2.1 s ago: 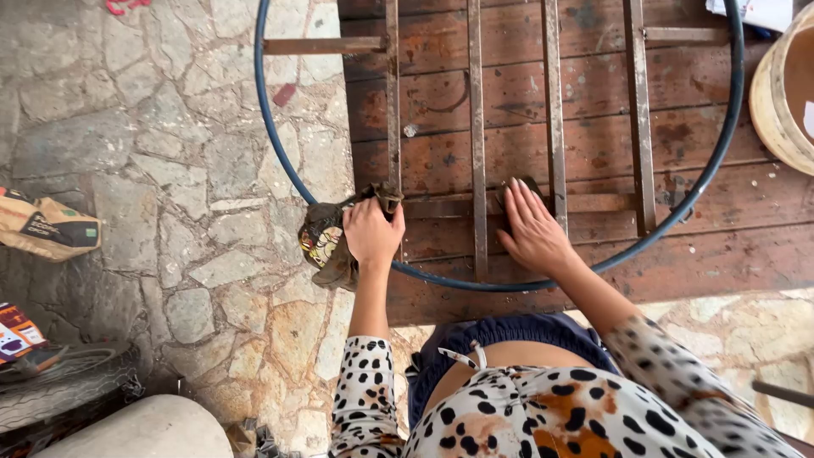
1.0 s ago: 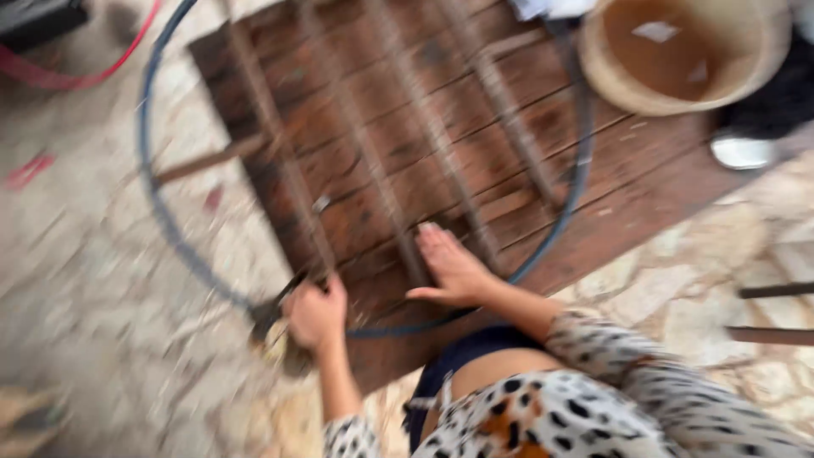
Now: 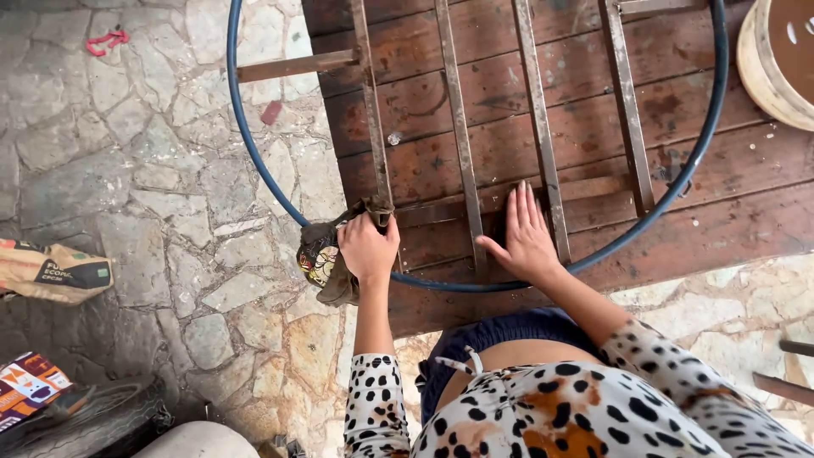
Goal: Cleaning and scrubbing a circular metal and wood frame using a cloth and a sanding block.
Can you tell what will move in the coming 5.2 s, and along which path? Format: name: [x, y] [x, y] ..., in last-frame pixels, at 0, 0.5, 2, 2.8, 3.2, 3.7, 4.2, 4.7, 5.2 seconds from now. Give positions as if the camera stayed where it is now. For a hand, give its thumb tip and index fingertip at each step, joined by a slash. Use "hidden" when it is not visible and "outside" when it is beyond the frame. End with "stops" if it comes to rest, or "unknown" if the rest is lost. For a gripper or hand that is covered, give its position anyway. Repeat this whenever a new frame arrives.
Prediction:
dark sanding pad: [523, 207] [511, 212] [511, 216] [502, 208] [510, 211] [497, 206] [519, 200] [503, 213] [504, 199]
right hand: [475, 244]/[512, 192] [477, 254]/[501, 200] [480, 257]/[498, 206] [458, 237]/[502, 194] [464, 246]/[506, 200] [449, 245]/[490, 195] [468, 227]/[515, 185] [456, 251]/[495, 201] [460, 227]/[498, 180]

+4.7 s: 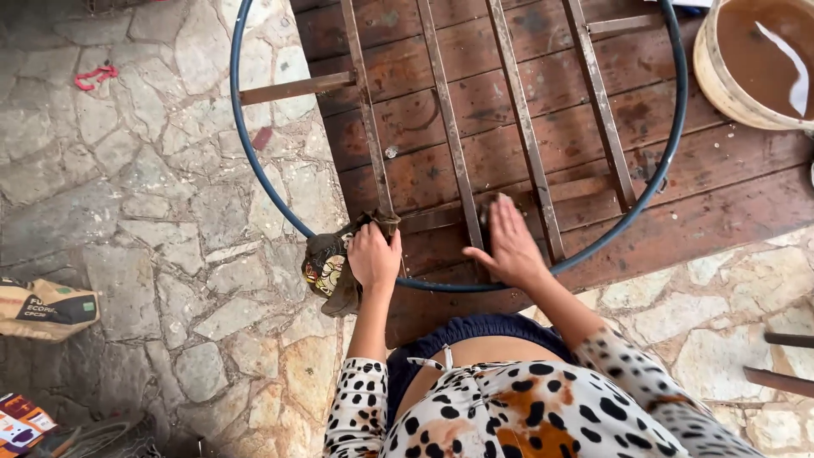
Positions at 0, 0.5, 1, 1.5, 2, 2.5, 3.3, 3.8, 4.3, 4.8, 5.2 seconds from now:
dark sanding pad: [500, 215] [500, 202] [498, 198] [504, 207] [504, 206] [511, 207] [494, 204] [508, 199] [512, 210] [495, 209] [514, 211]
right hand: [458, 253]/[491, 205] [461, 230]/[493, 186] [466, 231]/[497, 185] [454, 250]/[485, 203] [462, 241]/[490, 193] [470, 248]/[500, 202] [454, 255]/[483, 199] [464, 246]/[496, 190] [472, 262]/[502, 207] [454, 257]/[484, 204] [466, 257]/[498, 205]

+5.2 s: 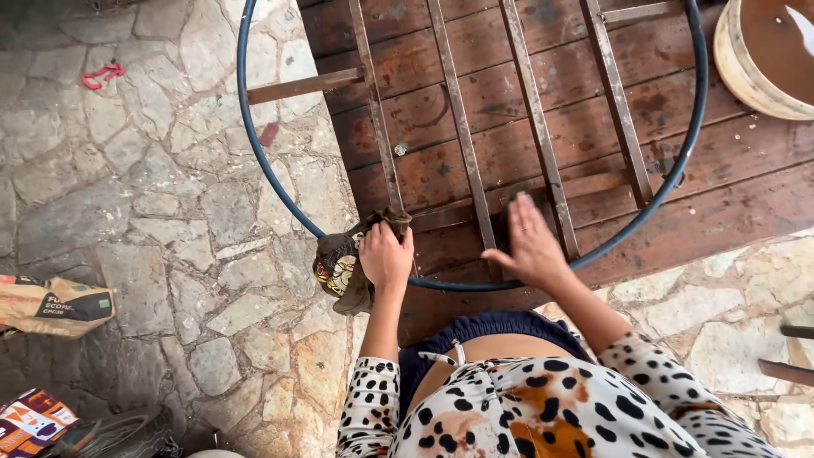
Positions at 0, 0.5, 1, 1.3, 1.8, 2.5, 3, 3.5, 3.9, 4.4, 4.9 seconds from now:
dark sanding pad: [527, 210] [508, 206] [524, 203] [523, 203] [514, 211] [510, 202] [512, 209] [504, 203] [510, 211] [512, 197] [526, 204]
right hand: [477, 256]/[510, 204] [465, 252]/[495, 199] [480, 245]/[515, 195] [480, 240]/[510, 193] [489, 257]/[499, 207] [475, 241]/[497, 193] [483, 254]/[500, 206] [471, 245]/[488, 201] [483, 251]/[499, 209] [469, 244]/[500, 193] [488, 249]/[514, 202]

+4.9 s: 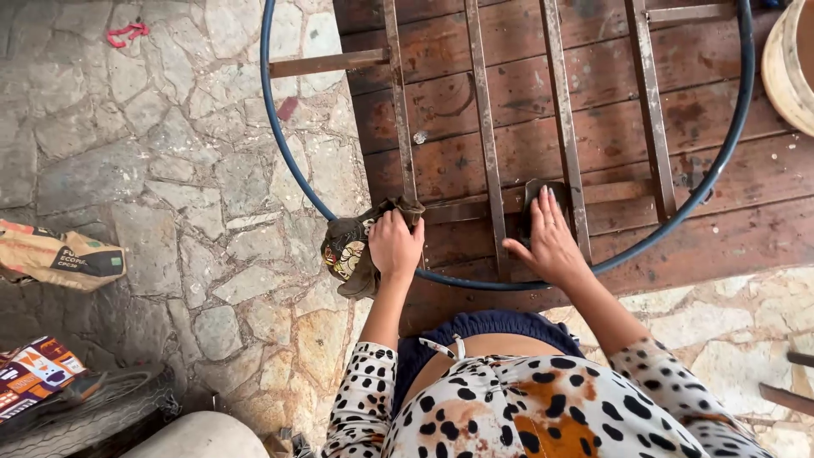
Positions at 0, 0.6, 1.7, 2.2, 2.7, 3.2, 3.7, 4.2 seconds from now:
olive-brown printed cloth: [355, 249] [355, 249] [355, 249] [354, 249] [371, 233] [506, 215] [504, 213] [499, 213]
dark sanding pad: [544, 202] [543, 206] [528, 198] [540, 199] [554, 187] [715, 164] [791, 161] outside
left hand: [419, 220]/[399, 216] [418, 219]/[398, 216] [418, 217]/[399, 216] [409, 216]/[396, 212] [369, 197]/[368, 189] [599, 207]/[603, 189] [582, 229]/[562, 184] [610, 232]/[562, 177]
right hand: [500, 245]/[532, 199] [498, 252]/[532, 199] [490, 232]/[516, 187] [518, 235]/[523, 189] [553, 185]/[556, 170] [738, 175]/[740, 168] outside/[811, 160] outside

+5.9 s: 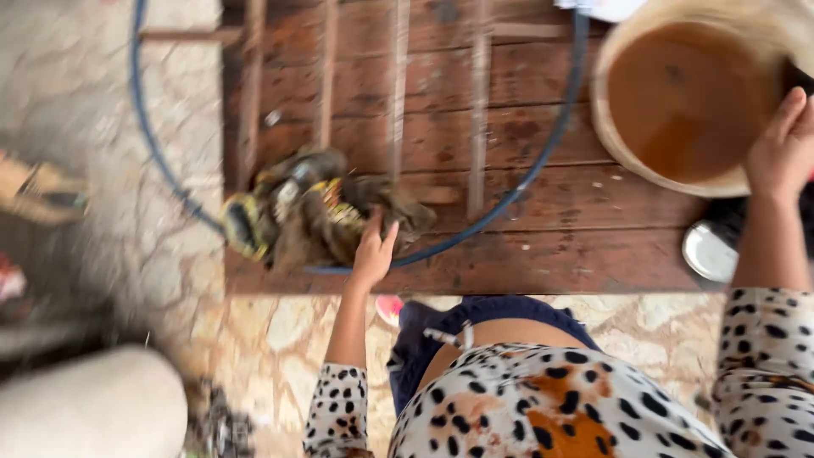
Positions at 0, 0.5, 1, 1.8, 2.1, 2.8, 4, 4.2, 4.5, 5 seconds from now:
olive-brown printed cloth: [324, 216] [134, 240] [318, 218] [305, 219] [303, 217] [237, 227] [270, 215] stops
dark sanding pad: [796, 84] hidden hidden [713, 99] outside [678, 120] [447, 191] [425, 198] [442, 197] [425, 194]
left hand: [390, 220]/[376, 216] [68, 272]/[84, 235] [395, 193]/[377, 176] [388, 196]/[371, 175] [388, 193]/[369, 173] [192, 232]/[210, 220] [262, 213]/[250, 200] stops

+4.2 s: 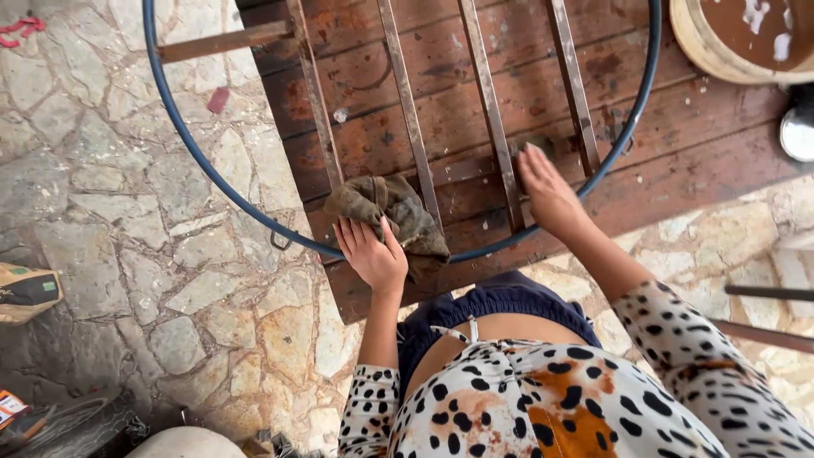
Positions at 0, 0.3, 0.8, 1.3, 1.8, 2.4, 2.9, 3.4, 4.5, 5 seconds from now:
dark sanding pad: [532, 158] [550, 152] [534, 153] [529, 154] [526, 148] [530, 155] [546, 151] [556, 154] [534, 157] [540, 155]
right hand: [545, 188]/[528, 153] [549, 188]/[525, 147] [557, 187]/[526, 160] [556, 184]/[532, 169] [541, 181]/[519, 161] [526, 180]/[525, 150] [536, 190]/[540, 149] [534, 190]/[542, 152] [528, 199]/[519, 152] [531, 212]/[520, 155]

